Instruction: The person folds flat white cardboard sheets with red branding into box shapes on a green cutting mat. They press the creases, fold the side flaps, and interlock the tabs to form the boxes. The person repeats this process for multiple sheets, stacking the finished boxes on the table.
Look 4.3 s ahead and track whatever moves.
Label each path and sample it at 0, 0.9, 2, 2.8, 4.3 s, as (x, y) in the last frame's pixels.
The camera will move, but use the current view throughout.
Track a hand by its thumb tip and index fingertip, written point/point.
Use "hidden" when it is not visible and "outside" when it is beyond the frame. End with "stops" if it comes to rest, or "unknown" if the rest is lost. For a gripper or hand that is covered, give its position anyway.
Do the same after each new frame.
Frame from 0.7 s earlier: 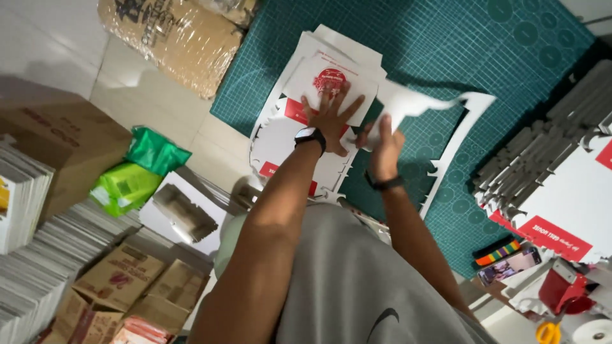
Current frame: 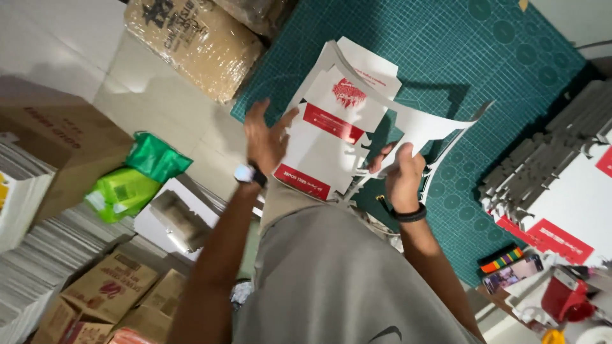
white cardboard offcut frame: (397, 143) (349, 139) (318, 191) outside outside
left hand: (294, 145)/(306, 120) (263, 141)/(278, 121) (195, 295)/(215, 264) outside outside
right hand: (415, 144)/(384, 151) (422, 190)/(436, 161) (415, 204)/(415, 183) (31, 75)/outside outside

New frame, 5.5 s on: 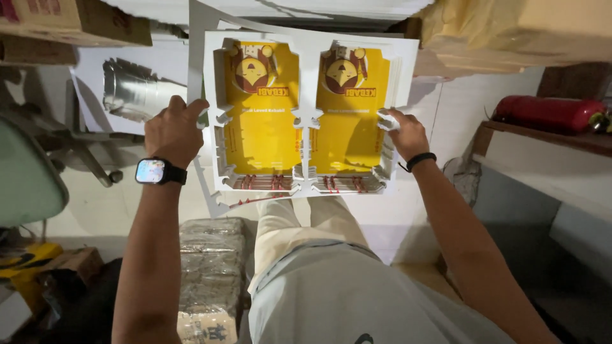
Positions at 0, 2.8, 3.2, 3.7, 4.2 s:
left hand: (189, 126)/(205, 110) outside outside outside outside
right hand: (389, 129)/(384, 109) (24, 188)/(36, 182) outside outside outside

